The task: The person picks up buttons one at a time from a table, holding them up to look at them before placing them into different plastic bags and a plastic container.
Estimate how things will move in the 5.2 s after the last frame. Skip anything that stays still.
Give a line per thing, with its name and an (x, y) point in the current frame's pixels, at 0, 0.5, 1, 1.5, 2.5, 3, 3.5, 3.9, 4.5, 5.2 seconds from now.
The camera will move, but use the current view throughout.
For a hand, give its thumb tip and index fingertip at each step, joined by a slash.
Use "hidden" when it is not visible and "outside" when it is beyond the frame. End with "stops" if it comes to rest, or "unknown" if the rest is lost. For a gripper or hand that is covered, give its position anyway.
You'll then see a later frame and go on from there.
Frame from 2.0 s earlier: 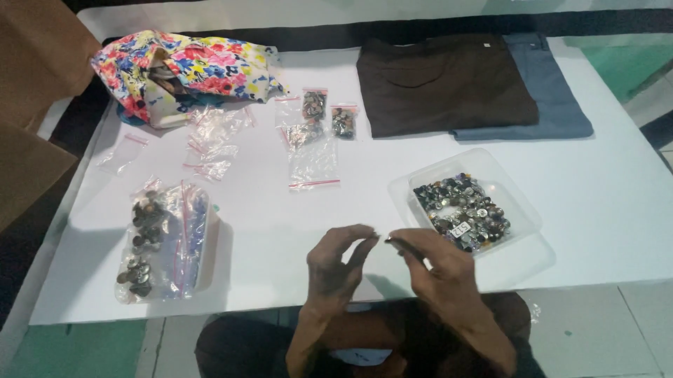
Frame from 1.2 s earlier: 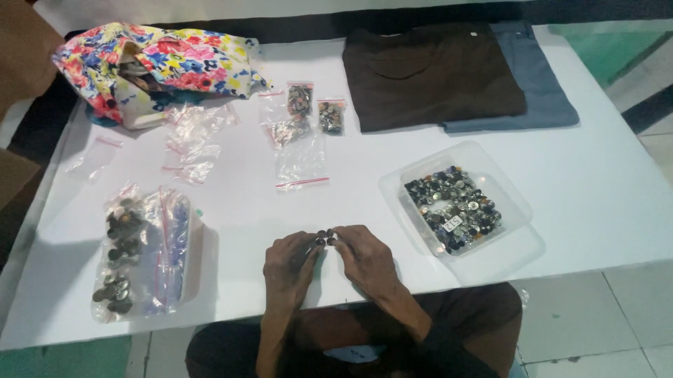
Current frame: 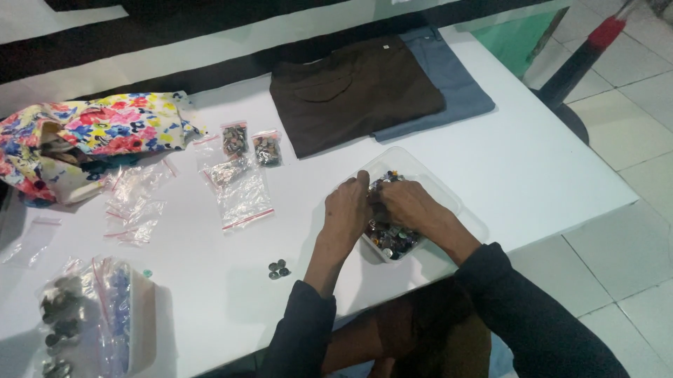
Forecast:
dark metal button: hidden hidden hidden hidden (295, 262) (269, 277) (267, 283) (269, 280) (273, 284) (273, 284)
dark metal button: hidden hidden hidden (412, 166) (314, 253) (273, 278) (278, 281) stops
left hand: (359, 204)/(363, 191) (365, 201)/(371, 200) (380, 196)/(379, 198) (378, 206)/(379, 205) (289, 269)/(277, 264) (265, 291)/(264, 278) (262, 292)/(254, 277) (261, 290)/(252, 275) (331, 247)/(333, 239) (374, 202)/(374, 188)
right hand: (378, 205)/(379, 200) (383, 177)/(379, 171) (388, 174)/(384, 167) (395, 162)/(393, 156) (320, 259)/(318, 248) (279, 288)/(273, 278) (285, 285)/(285, 271) (284, 280)/(284, 270) (369, 217)/(366, 205) (383, 193)/(378, 189)

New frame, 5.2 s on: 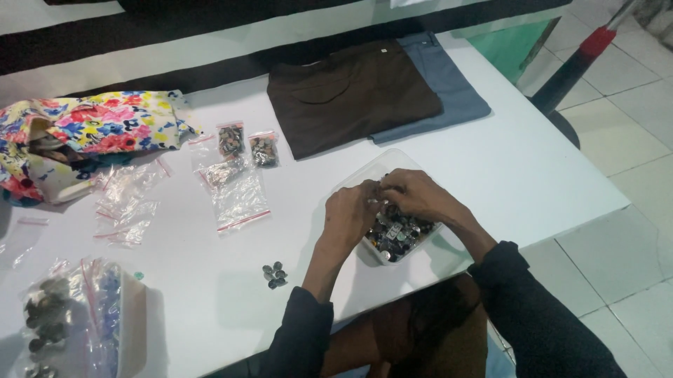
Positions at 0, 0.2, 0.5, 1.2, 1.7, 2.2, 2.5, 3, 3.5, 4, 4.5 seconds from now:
dark metal button: hidden hidden hidden hidden hidden (351, 217) (277, 294) (276, 290) stops
dark metal button: hidden hidden hidden hidden (377, 187) (355, 222) (291, 289) (282, 288) (284, 285) hidden hidden
left hand: (373, 202)/(373, 189) (372, 202)/(374, 191) (367, 196)/(369, 187) (361, 194)/(364, 188) (365, 191)/(369, 181) (342, 231)/(347, 223) (272, 307)/(265, 298) (271, 298)/(264, 288) (260, 304)/(254, 292) (187, 263)/(172, 247) (223, 241)/(190, 235)
right hand: (384, 193)/(378, 190) (381, 189)/(373, 194) (384, 192)/(376, 189) (376, 207)/(378, 201) (379, 185)/(370, 176) (357, 219)/(353, 212) (301, 296)/(291, 285) (288, 291)/(281, 281) (289, 289)/(285, 275) (176, 263)/(164, 245) (148, 242)/(144, 236)

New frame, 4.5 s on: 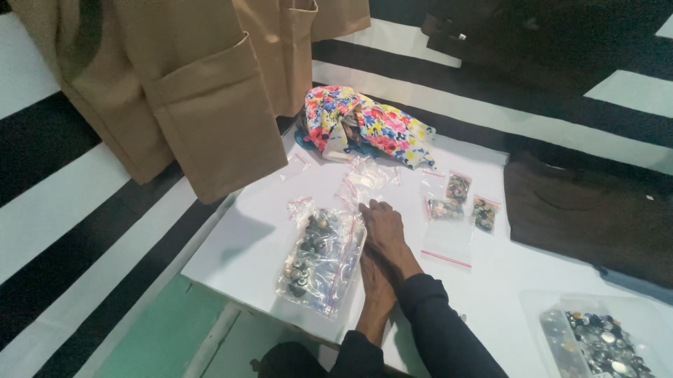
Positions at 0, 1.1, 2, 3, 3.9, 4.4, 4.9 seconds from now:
small clear zip bag: (370, 196) (397, 211) (491, 262) (484, 288) (482, 316) (444, 298) (448, 296)
dark metal button: (464, 321) (464, 321) (464, 321) (464, 321) (464, 321) (464, 321) (479, 314)
left hand: (391, 250)/(374, 229) (405, 239)/(390, 223) (497, 275)/(498, 271) (478, 296)/(486, 286) (466, 328)/(471, 325) (425, 301)/(435, 301) (433, 295)/(443, 292)
right hand: (363, 217)/(359, 211) (414, 209)/(405, 205) (506, 277)/(508, 254) (497, 304)/(484, 303) (496, 333)/(482, 324) (481, 318)/(471, 303) (473, 324)/(463, 311)

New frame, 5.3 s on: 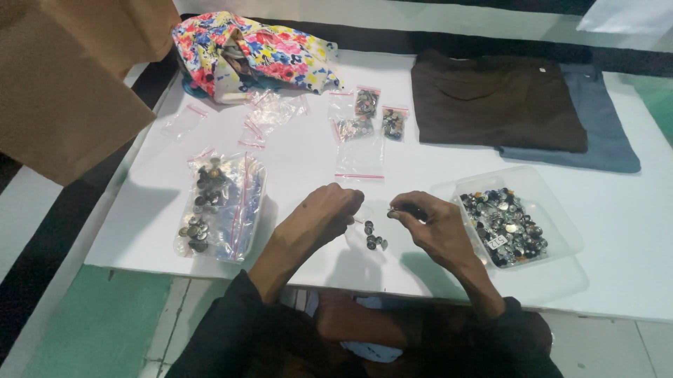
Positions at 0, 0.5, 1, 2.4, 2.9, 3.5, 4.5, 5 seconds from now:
dark metal button: (369, 225) (369, 225) (369, 225) (369, 225) (374, 223) (360, 202) hidden hidden
dark metal button: (392, 211) (368, 208) hidden hidden hidden hidden hidden hidden
dark metal button: (369, 231) (369, 231) (369, 231) (369, 231) (374, 228) (361, 206) hidden hidden
dark metal button: (391, 215) (367, 212) hidden hidden hidden hidden hidden hidden
right hand: (396, 214)/(392, 202) (376, 209)/(366, 195) (387, 244)/(380, 229) (380, 213)/(372, 203) (376, 222)/(370, 214) (365, 202)/(353, 191) (380, 224)/(378, 213) (381, 233)/(376, 220)

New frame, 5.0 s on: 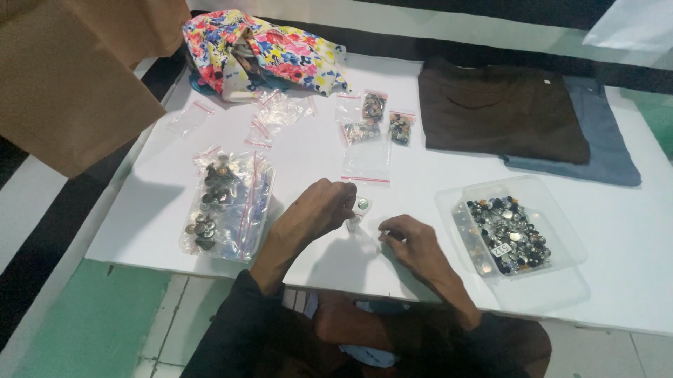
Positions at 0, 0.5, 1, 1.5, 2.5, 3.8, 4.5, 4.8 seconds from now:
small clear zip bag: (357, 211) (357, 212) (359, 209) (349, 205) (357, 204) (360, 223) (270, 171) (233, 162)
dark metal button: (383, 235) (362, 206) hidden hidden hidden hidden hidden hidden
dark metal button: (383, 239) (362, 209) hidden hidden hidden hidden hidden hidden
left hand: (349, 211)/(352, 203) (352, 212)/(352, 208) (350, 208)/(355, 196) (339, 206)/(345, 192) (352, 208)/(356, 192) (359, 211)/(358, 208) (233, 156)/(234, 165) (200, 153)/(197, 158)
right hand: (386, 235)/(381, 223) (370, 210)/(361, 202) (364, 221)/(370, 188) (383, 224)/(380, 216) (363, 208)/(363, 188) (372, 212)/(359, 208) (290, 170)/(294, 161) (245, 155)/(254, 150)

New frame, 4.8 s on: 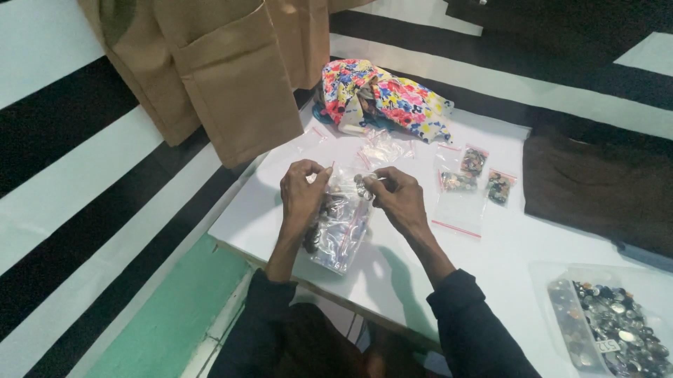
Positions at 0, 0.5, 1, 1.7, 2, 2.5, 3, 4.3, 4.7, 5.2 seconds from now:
left hand: (329, 170)/(324, 173) (330, 175)/(324, 177) (331, 173)/(324, 171) (328, 170)/(322, 167) (335, 170)/(331, 165) (496, 262)/(496, 251) (597, 294)/(614, 296) (610, 287)/(616, 279) (618, 286)/(629, 280) (599, 278)/(608, 268)
right hand: (364, 179)/(369, 177) (350, 209)/(352, 191) (351, 207)/(352, 190) (357, 207)/(357, 190) (376, 210)/(380, 194) (521, 250)/(518, 238) (623, 303)/(618, 304) (634, 295)/(620, 285) (641, 290)/(623, 285) (615, 284)/(619, 272)

